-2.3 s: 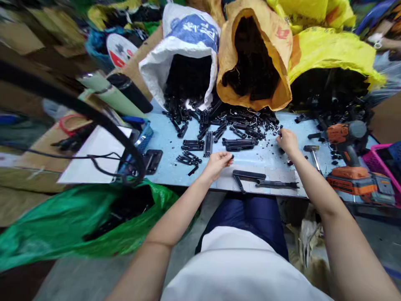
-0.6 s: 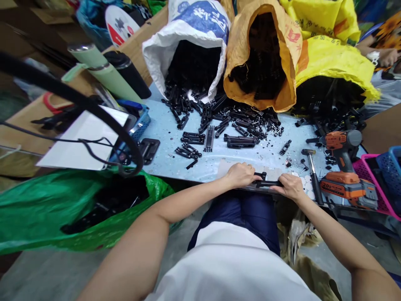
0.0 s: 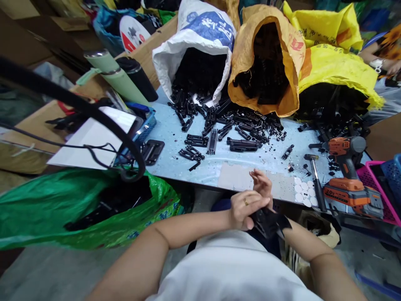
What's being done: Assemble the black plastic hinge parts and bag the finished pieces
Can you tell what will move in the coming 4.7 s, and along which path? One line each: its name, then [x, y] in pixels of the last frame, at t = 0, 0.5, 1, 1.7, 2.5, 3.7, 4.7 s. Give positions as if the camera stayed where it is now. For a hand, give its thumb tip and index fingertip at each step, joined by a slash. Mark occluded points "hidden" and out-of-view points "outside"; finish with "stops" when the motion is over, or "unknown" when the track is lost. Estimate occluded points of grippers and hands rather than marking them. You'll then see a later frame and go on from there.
black plastic hinge assembly: [268, 222] [243, 149] stops
black plastic hinge channel: hidden [276, 113] [277, 121] [270, 174] [260, 171] [253, 182] [248, 172]
short black hinge link: hidden hidden hidden hidden [251, 170] hidden [236, 182]
left hand: [252, 227]/[269, 203] [252, 156]/[252, 144] [183, 118]/[186, 120] [244, 177]/[248, 176] [252, 171]/[256, 162] [244, 175]/[252, 174] [239, 184]/[240, 169]
right hand: [263, 191]/[250, 176] [272, 113]/[276, 111] [283, 124]/[283, 127] [262, 164]/[268, 159] [259, 175]/[255, 160] unknown

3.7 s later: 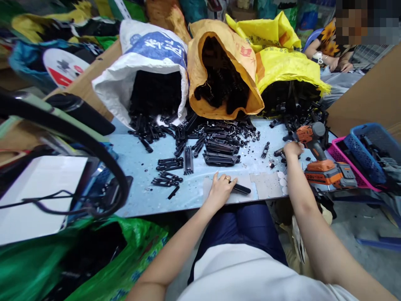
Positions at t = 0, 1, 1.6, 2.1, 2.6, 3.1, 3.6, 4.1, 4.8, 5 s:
black plastic hinge channel: [239, 188] [231, 183] [230, 183] [230, 183] [231, 187] [231, 182] [229, 184] [223, 187] stops
long black forked hinge arm: hidden hidden hidden hidden hidden hidden [265, 142] [252, 195] [249, 195] [248, 193]
left hand: [228, 184]/[236, 181] [224, 196]/[221, 180] [225, 194]/[223, 180] [226, 194]/[225, 183] [225, 196]/[224, 185] [225, 194]/[225, 183] [237, 181]/[235, 169] [241, 188]/[239, 175] [247, 207]/[241, 184] [247, 202]/[242, 183]

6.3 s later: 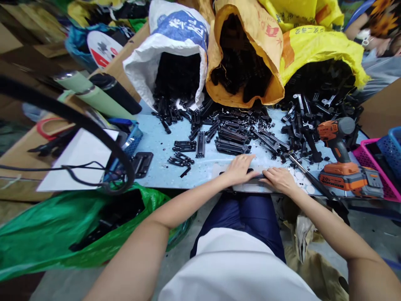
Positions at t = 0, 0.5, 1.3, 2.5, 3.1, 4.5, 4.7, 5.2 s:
black plastic hinge channel: [237, 173] [242, 173] [242, 173] [243, 173] [256, 229] [236, 153] stops
long black forked hinge arm: [261, 176] [267, 179] [267, 179] [259, 179] [268, 235] hidden hidden hidden
black plastic hinge channel: hidden hidden hidden hidden hidden [234, 110] [241, 175] [245, 165]
short black hinge link: hidden hidden hidden hidden hidden [184, 111] [180, 112] [229, 168]
left hand: [256, 166]/[254, 154] [251, 116]/[252, 117] [248, 115]/[251, 115] [240, 181]/[240, 171] [227, 230]/[251, 216] [200, 117]/[198, 117] [192, 120]/[193, 119] [229, 171]/[233, 167]
right hand: [260, 179]/[264, 174] [274, 138]/[272, 138] [261, 151]/[264, 154] [257, 181]/[267, 175] [247, 215]/[237, 203] [240, 117]/[248, 121] [252, 173]/[254, 168] [242, 169]/[239, 161]

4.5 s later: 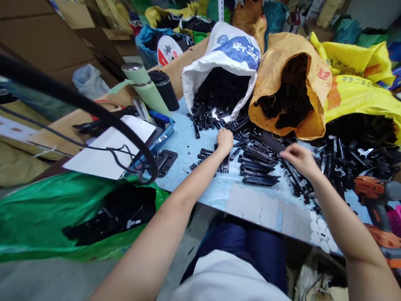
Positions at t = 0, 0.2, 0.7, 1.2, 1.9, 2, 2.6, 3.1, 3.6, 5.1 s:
black plastic hinge channel: [273, 142] [263, 211] [268, 199] [268, 200] [268, 207] [268, 206] [264, 217] [253, 205] stops
short black hinge link: [219, 125] [217, 128] [251, 198] [259, 198] hidden hidden hidden hidden hidden hidden
long black forked hinge arm: hidden hidden hidden hidden hidden hidden [293, 182] [273, 222] [267, 218] [283, 215]
left hand: [232, 135]/[228, 133] [227, 138]/[226, 136] [249, 201]/[254, 197] [258, 200]/[263, 190] [260, 211]/[267, 195] [261, 209]/[268, 195] [258, 211]/[266, 210] [262, 212]/[264, 206] [266, 228]/[264, 208] [266, 210]/[267, 209]
right hand: [278, 152]/[283, 156] [279, 215]/[277, 207] [265, 204]/[261, 192] [268, 210]/[264, 190] [266, 213]/[266, 190] [265, 212]/[265, 191] [296, 181]/[291, 186] [278, 226]/[280, 221] [273, 226]/[275, 220] [271, 212]/[267, 209]

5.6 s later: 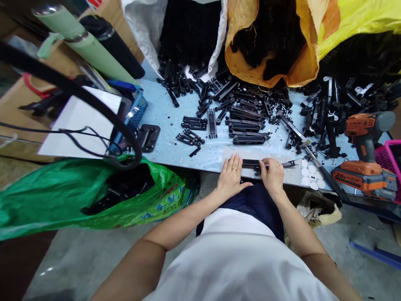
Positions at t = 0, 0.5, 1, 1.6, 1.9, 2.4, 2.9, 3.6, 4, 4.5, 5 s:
black plastic hinge channel: [247, 163] [248, 163] [248, 162] [248, 162] [248, 162] [247, 163] [249, 162] [248, 162] [248, 166] [256, 170] [251, 163]
long black forked hinge arm: [278, 166] [278, 166] [277, 167] [277, 167] [277, 167] [276, 165] [277, 167] [270, 168] [266, 172] [278, 176] [273, 171]
left hand: [251, 181]/[242, 158] [252, 183]/[242, 159] [267, 119]/[268, 118] [259, 128]/[262, 129] [226, 155]/[230, 157] [224, 158]/[231, 161] [233, 160]/[235, 158] [259, 176]/[257, 160] [259, 176]/[258, 165] [250, 177]/[257, 171] [243, 170]/[245, 162]
right hand: [262, 160]/[261, 165] [262, 159]/[264, 163] [273, 156]/[272, 156] [294, 111]/[293, 112] [285, 136]/[286, 135] [269, 162]/[266, 161] [265, 167]/[261, 160] [263, 175]/[259, 162] [264, 178]/[260, 162] outside [281, 176]/[283, 157]

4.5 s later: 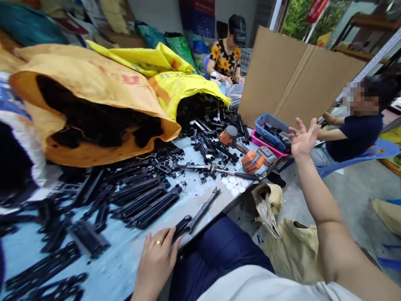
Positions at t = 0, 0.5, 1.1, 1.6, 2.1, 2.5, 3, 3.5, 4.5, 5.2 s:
black plastic hinge channel: [180, 226] [174, 224] [183, 224] [209, 299] [161, 222] [148, 218] [139, 225] stops
long black forked hinge arm: [203, 209] [196, 210] [198, 214] [228, 276] [182, 212] hidden hidden hidden hidden hidden
black plastic hinge channel: hidden hidden hidden hidden hidden hidden hidden hidden [196, 196] [187, 214]
left hand: [175, 241]/[179, 228] [166, 242]/[165, 230] [170, 221]/[166, 229] outside/[192, 285] [185, 221]/[175, 207] [153, 218]/[144, 206] [115, 261]/[81, 256] [106, 266]/[86, 258] [147, 237]/[156, 231] [170, 225]/[171, 210]
right hand: [307, 126]/[306, 113] [201, 209]/[193, 192] [190, 221]/[202, 205] [207, 259]/[200, 267] [163, 198]/[159, 188] [131, 188]/[127, 179] [132, 144]/[127, 139] [130, 136]/[134, 136] [185, 200]/[190, 186] [176, 212]/[169, 204]

